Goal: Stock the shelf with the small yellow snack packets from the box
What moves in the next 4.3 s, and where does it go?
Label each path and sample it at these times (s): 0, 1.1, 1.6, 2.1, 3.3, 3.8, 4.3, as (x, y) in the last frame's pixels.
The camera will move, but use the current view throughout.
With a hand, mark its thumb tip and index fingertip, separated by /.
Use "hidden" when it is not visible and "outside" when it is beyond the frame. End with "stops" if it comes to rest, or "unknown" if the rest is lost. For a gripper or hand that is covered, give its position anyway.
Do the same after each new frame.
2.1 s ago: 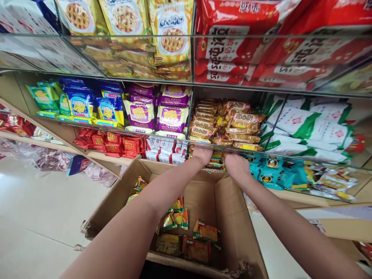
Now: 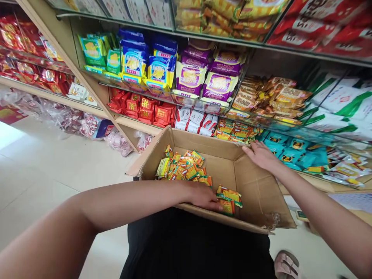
left hand: (224, 213)/(218, 209) (209, 201)/(210, 199) (210, 198)/(211, 195) (210, 197)/(209, 195) (207, 197)/(212, 196) (204, 197)/(210, 195) (207, 195)/(210, 194)

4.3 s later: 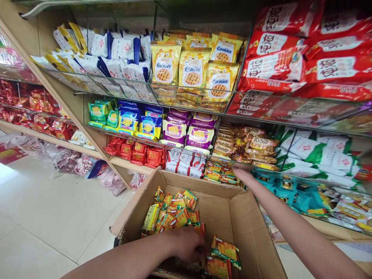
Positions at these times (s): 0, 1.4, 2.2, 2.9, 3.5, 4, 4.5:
yellow snack packet with green ends: (226, 250) (210, 205) (244, 188) (248, 177) hidden hidden hidden
left hand: (201, 262)/(206, 259) (209, 212)/(203, 207) (213, 236)/(214, 226) (207, 272)/(213, 268) (205, 238)/(210, 235) (187, 232)/(190, 212) (189, 216)/(188, 214)
right hand: (229, 165)/(229, 165) (219, 203)/(223, 204) (244, 191)/(241, 183) (251, 183)/(246, 176) (245, 176)/(244, 178) (248, 178)/(245, 178) (204, 226)/(201, 216)

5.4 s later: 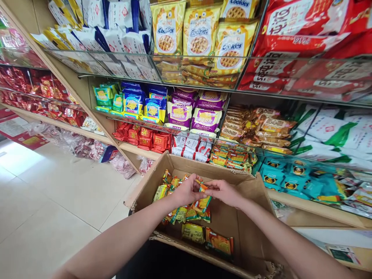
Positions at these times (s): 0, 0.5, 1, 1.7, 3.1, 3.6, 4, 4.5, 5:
yellow snack packet with green ends: (202, 201) (252, 169) (249, 161) hidden hidden hidden hidden hidden hidden
yellow snack packet with green ends: hidden hidden hidden hidden (204, 209) (204, 209) (206, 198) (209, 184) (205, 176)
left hand: (210, 198)/(203, 183) (207, 210)/(209, 206) (203, 217)/(206, 215) (201, 220)/(203, 217) (234, 160)/(228, 155) (206, 190)/(208, 188) (192, 190)/(194, 186) (202, 184)/(204, 180) (199, 173)/(202, 175)
right hand: (203, 192)/(202, 190) (261, 170)/(260, 161) (258, 169)/(252, 161) (249, 161)/(246, 162) (234, 160)/(229, 159) (215, 195)/(213, 192) unknown

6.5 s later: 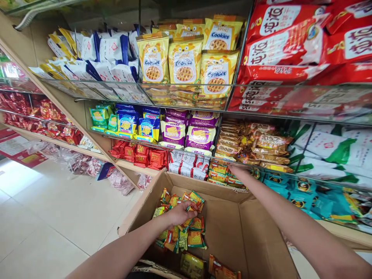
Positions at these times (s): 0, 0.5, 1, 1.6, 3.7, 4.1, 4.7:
yellow snack packet with green ends: (192, 208) (190, 208) (190, 209) (198, 202) hidden (217, 175) (217, 173)
left hand: (199, 214)/(197, 212) (198, 215)/(197, 212) (196, 209)/(195, 200) (200, 206)/(197, 188) (198, 213)/(193, 212) (199, 218)/(194, 214) (200, 221)/(195, 217)

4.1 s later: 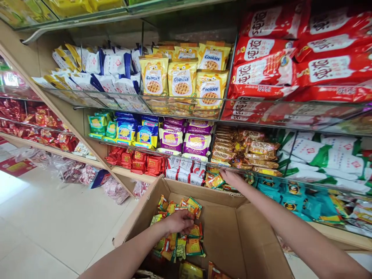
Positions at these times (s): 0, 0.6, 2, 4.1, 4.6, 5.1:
yellow snack packet with green ends: (195, 247) (195, 247) (195, 255) hidden hidden hidden
left hand: (198, 224)/(193, 221) (198, 228)/(194, 224) (189, 258)/(190, 246) (198, 228)/(194, 225) (199, 227)/(194, 225) (183, 216)/(183, 209)
right hand: (218, 174)/(218, 172) (219, 177)/(218, 173) (204, 270)/(197, 251) unknown

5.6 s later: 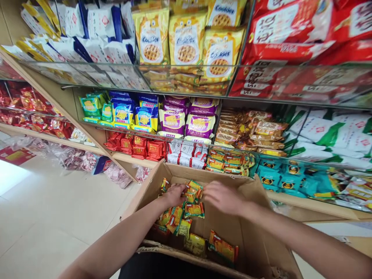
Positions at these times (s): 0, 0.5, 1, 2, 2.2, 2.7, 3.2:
yellow snack packet with green ends: (195, 188) (195, 190) (196, 183) (206, 182) (203, 183) (197, 187) (196, 189)
yellow snack packet with green ends: (189, 197) (186, 195) (192, 194) (192, 184) (191, 186) (193, 193) (193, 192)
left hand: (186, 200)/(186, 195) (182, 199)/(188, 191) (197, 189)/(197, 184) (194, 190)/(192, 179) (191, 181)/(188, 180) (195, 186)/(189, 183) (195, 184)/(193, 183)
right hand: (206, 198)/(202, 197) (190, 209)/(190, 195) (197, 190)/(198, 178) (210, 184)/(206, 172) (205, 185)/(205, 177) (197, 189)/(198, 183) (198, 197)/(193, 183)

